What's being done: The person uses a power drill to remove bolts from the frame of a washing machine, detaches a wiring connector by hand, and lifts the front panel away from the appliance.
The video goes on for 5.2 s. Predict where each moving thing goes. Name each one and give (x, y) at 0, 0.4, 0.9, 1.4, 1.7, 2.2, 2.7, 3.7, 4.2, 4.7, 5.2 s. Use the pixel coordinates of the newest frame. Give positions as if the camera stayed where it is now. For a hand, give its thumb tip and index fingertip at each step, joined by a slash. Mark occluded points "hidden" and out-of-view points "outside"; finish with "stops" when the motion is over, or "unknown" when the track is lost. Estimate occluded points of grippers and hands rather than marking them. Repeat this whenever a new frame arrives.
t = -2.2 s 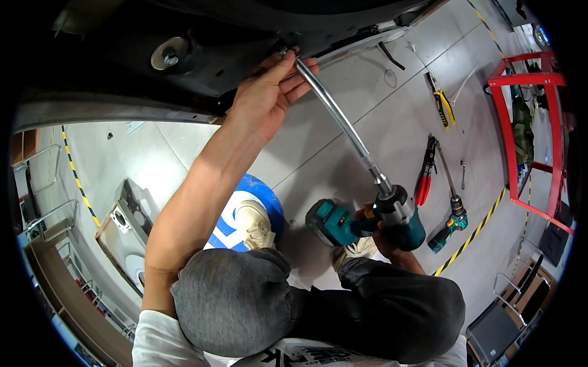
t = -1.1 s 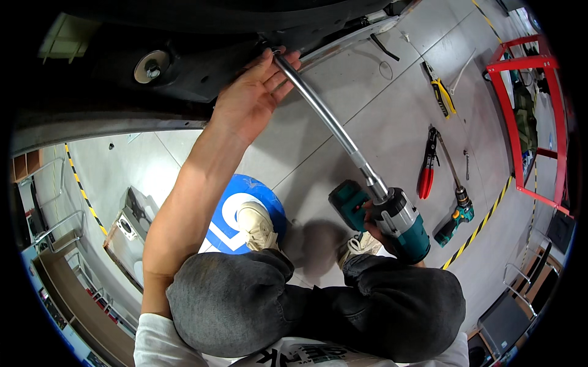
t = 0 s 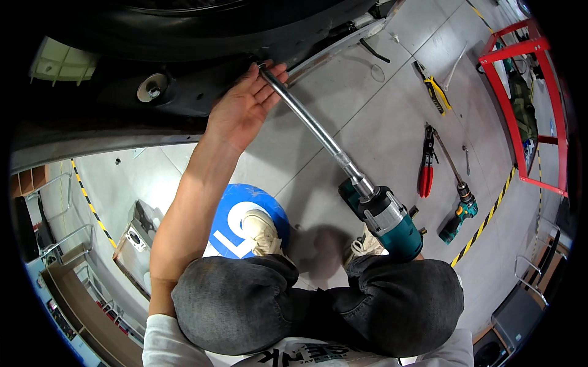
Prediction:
teal impact wrench with long socket extension: (388, 218) (384, 220) (387, 217) (383, 219) (383, 220) (391, 217) (427, 238) (376, 271) (365, 286) (325, 322) (310, 315)
left hand: (251, 66)/(271, 65) (250, 66)/(270, 64) (249, 67)/(270, 65) (248, 68)/(270, 64) (248, 67)/(270, 65) (251, 67)/(272, 65) (259, 93)/(284, 93) (167, 113)/(197, 102) (165, 106)/(195, 94) (165, 118)/(190, 108) (164, 123)/(189, 111)
right hand: (364, 218)/(369, 203) (364, 216)/(368, 195) (363, 215)/(369, 196) (362, 216)/(366, 197) (364, 216)/(369, 195) (366, 219)/(370, 197) (393, 230)/(396, 211) (373, 242)/(370, 220) (376, 251)/(365, 230) (339, 289)/(334, 266) (322, 280)/(321, 266)

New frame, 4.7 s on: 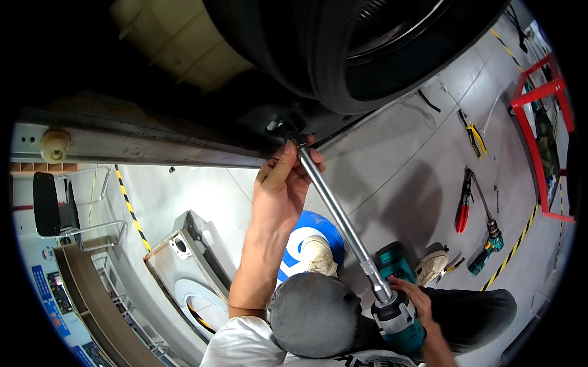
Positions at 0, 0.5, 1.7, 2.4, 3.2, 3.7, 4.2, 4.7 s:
teal impact wrench with long socket extension: (398, 319) (386, 315) (383, 312) (380, 314) (380, 318) (382, 317) (381, 317) (389, 318)
left hand: (287, 145)/(308, 140) (285, 149)/(306, 142) (277, 143)/(308, 137) (273, 142)/(305, 136) stops
right hand: (397, 301)/(393, 283) (379, 296)/(381, 283) (381, 297)/(383, 285) (379, 295)/(381, 287) (368, 302)/(373, 291) (367, 303)/(374, 290) (365, 303)/(372, 291) (374, 301)/(374, 286)

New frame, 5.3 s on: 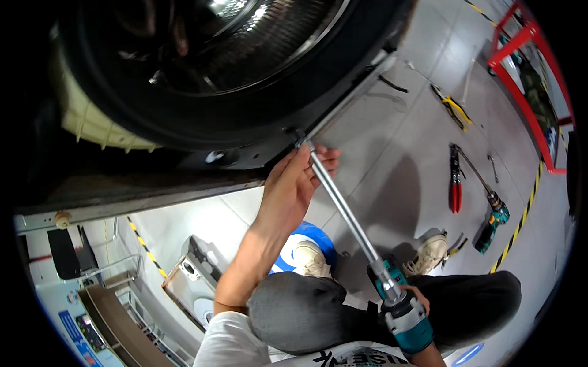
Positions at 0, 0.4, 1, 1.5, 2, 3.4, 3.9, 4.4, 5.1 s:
teal impact wrench with long socket extension: (406, 319) (460, 236) (461, 191) (463, 187) (463, 186) (452, 189) (462, 197) (486, 166) (504, 151)
left hand: (300, 147)/(323, 150) (378, 76)/(381, 84) (375, 64)/(375, 67) (377, 65)/(373, 68) (371, 63)/(372, 66) (360, 58)/(364, 61) (378, 63)/(381, 65) (413, 21)/(412, 21) (411, 12)/(410, 13)
right hand: (383, 309)/(390, 292) (434, 249)/(443, 227) (443, 202)/(443, 186) (442, 198)/(442, 182) (441, 197)/(441, 179) (431, 197)/(435, 176) (440, 205)/(442, 184) (467, 171)/(468, 150) (485, 158)/(485, 137)

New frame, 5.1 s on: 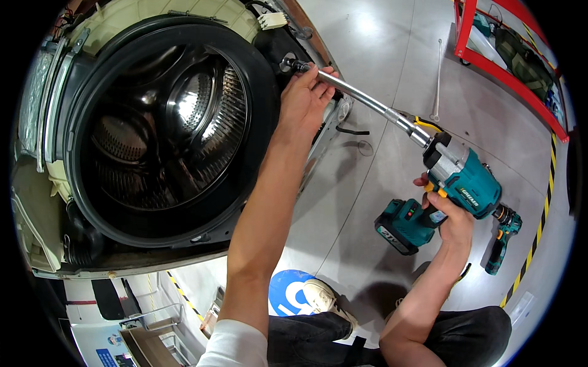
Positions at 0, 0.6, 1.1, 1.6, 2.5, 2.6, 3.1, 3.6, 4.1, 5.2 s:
teal impact wrench with long socket extension: (459, 176) (463, 171) (463, 170) (466, 166) (466, 166) (466, 166) (464, 167) (464, 167) (463, 168) (444, 211)
left hand: (313, 68)/(313, 68) (310, 67)/(315, 68) (312, 66)/(317, 67) (310, 66)/(314, 70) (311, 66)/(315, 67) (311, 67)/(314, 69) (311, 65)/(314, 70) (310, 64)/(313, 70) (310, 64)/(315, 70) (322, 126)/(327, 128)
right hand: (431, 196)/(434, 167) (434, 191)/(438, 164) (433, 190)/(438, 162) (438, 186)/(441, 161) (436, 188)/(440, 157) (436, 189)/(440, 158) (435, 189)/(439, 161) (435, 188)/(440, 161) (434, 189)/(438, 160) (422, 230)/(424, 208)

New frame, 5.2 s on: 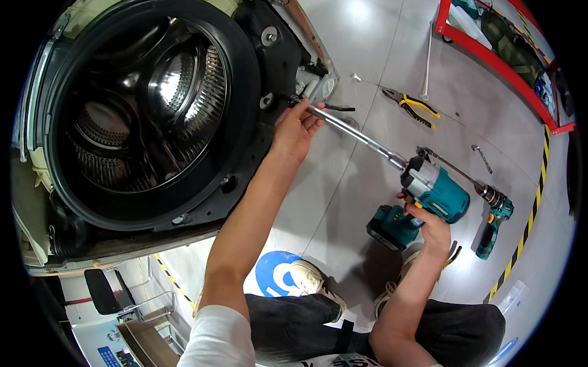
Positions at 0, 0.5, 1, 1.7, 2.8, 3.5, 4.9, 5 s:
teal impact wrench with long socket extension: (434, 190) (414, 192) (406, 204) (403, 208) (406, 204) (409, 202) (449, 207) (453, 207)
left hand: (305, 101)/(309, 103) (291, 108)/(298, 109) (287, 108)/(293, 108) (275, 103)/(289, 106) (280, 105)/(291, 106) (279, 105)/(289, 107) (304, 62)/(316, 69) (308, 65)/(320, 73)
right hand: (410, 209)/(412, 186) (393, 210)/(394, 186) (385, 215)/(395, 191) (383, 219)/(395, 196) (380, 217)/(393, 193) (382, 214)/(393, 193) (421, 212)/(429, 184) (427, 217)/(435, 188)

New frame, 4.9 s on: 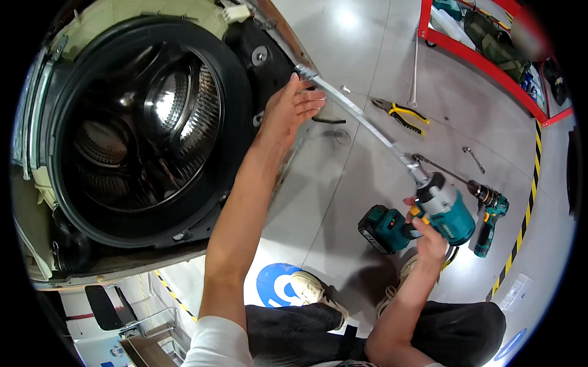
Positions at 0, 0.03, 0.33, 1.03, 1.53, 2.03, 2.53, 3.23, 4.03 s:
teal impact wrench with long socket extension: (445, 210) (448, 209) (477, 198) (488, 156) (475, 142) (474, 134) stops
white wiring connector: (236, 13) (236, 13) (236, 13) (236, 13) (236, 13) (236, 17) (258, 41) (257, 7) outside
left hand: (297, 77)/(310, 84) (301, 81)/(313, 88) (333, 157)/(336, 161) (292, 237)/(297, 237) (291, 231)/(298, 230) (291, 300)/(305, 293) outside/(241, 359) outside outside/(278, 364)
right hand: (417, 217)/(424, 189) (423, 221)/(430, 192) (460, 195)/(458, 185) (495, 146)/(491, 143) (485, 133)/(482, 134) (250, 13)/(257, 35) (280, 39)/(279, 55) (274, 29)/(267, 40) (188, 12)/(199, 14)

